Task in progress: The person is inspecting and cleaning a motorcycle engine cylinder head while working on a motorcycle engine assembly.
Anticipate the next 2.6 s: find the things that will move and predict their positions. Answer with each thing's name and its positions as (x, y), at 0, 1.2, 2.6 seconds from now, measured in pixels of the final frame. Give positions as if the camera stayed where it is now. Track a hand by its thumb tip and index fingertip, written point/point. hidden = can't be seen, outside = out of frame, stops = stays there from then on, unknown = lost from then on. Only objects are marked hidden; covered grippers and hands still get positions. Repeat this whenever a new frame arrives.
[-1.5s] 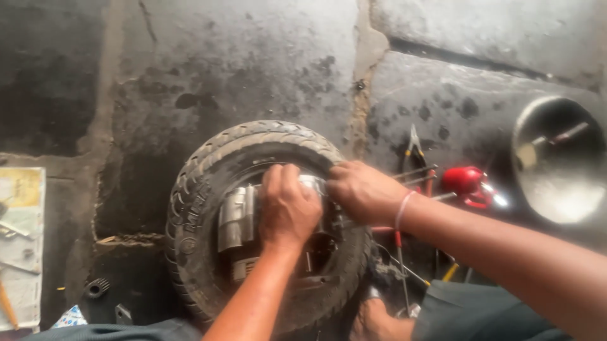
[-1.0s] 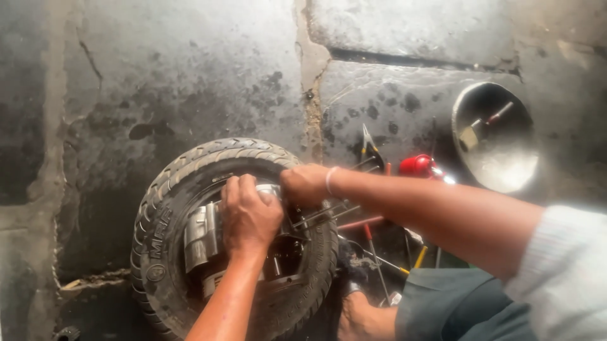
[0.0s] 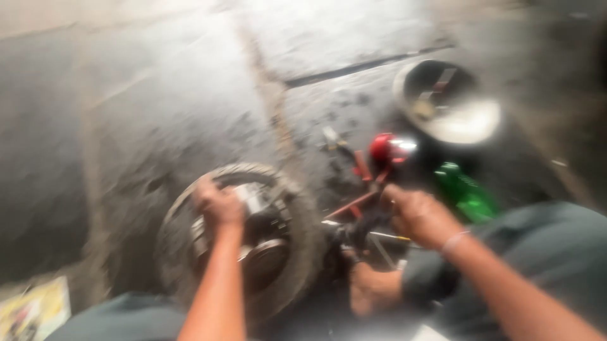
engine crankcase with long studs: (245, 227) (247, 179) (247, 179)
left hand: (222, 190)/(212, 177) outside unknown
right hand: (398, 214)/(391, 204) outside unknown

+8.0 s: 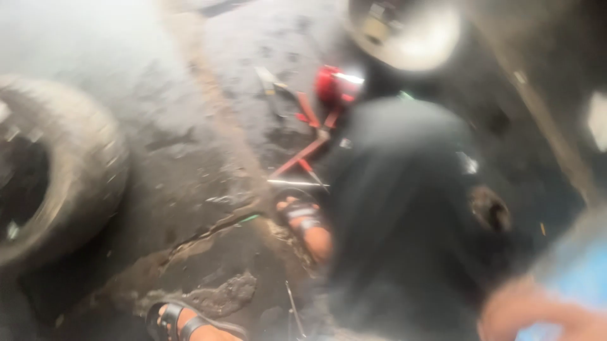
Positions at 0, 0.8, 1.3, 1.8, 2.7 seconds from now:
cylinder head with intake pipe: (489, 208) (489, 208) outside outside outside

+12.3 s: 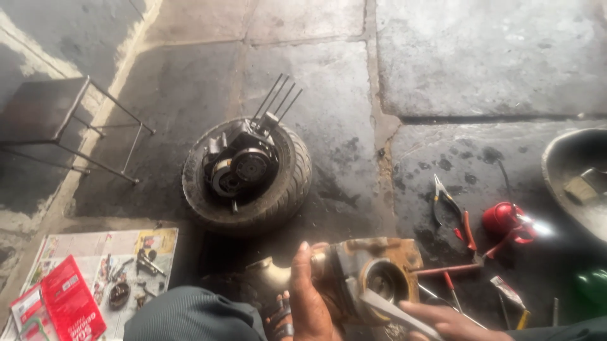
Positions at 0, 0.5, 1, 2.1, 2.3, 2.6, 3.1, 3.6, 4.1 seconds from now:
cylinder head with intake pipe: (365, 279) (368, 285) (363, 289) (415, 289) (420, 290) (415, 301) (406, 302) (407, 319) (397, 313)
long flat metal file: hidden hidden (395, 322) outside outside outside outside outside outside
left hand: (302, 246)/(330, 247) (298, 249)/(328, 248) (296, 257)/(326, 256) (348, 236)/(378, 249) (351, 238)/(377, 249) (347, 244)/(372, 252) (338, 246)/(362, 257) (339, 254)/(372, 263) (328, 258)/(360, 264)

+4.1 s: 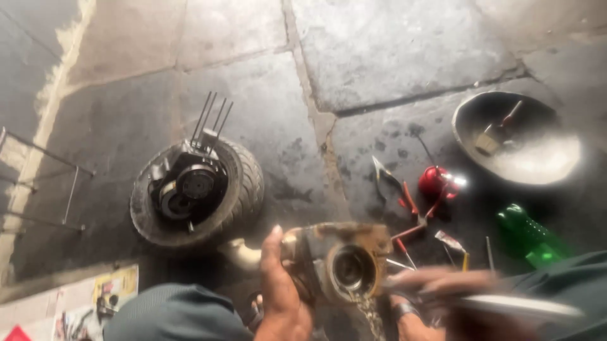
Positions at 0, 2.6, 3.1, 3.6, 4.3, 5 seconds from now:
cylinder head with intake pipe: (339, 261) (338, 276) (336, 293) (335, 285) (331, 294) (327, 291)
long flat metal file: (479, 300) (439, 267) (446, 298) (443, 296) (436, 291) (439, 280)
left hand: (272, 228)/(303, 230) (281, 219)/(311, 228) (281, 226)/(309, 233) (279, 229)/(306, 237) (279, 237)/(304, 244) (274, 242)/(301, 249)
right hand: (405, 302)/(400, 287) (408, 279)/(452, 245) (450, 297)/(442, 281) unknown

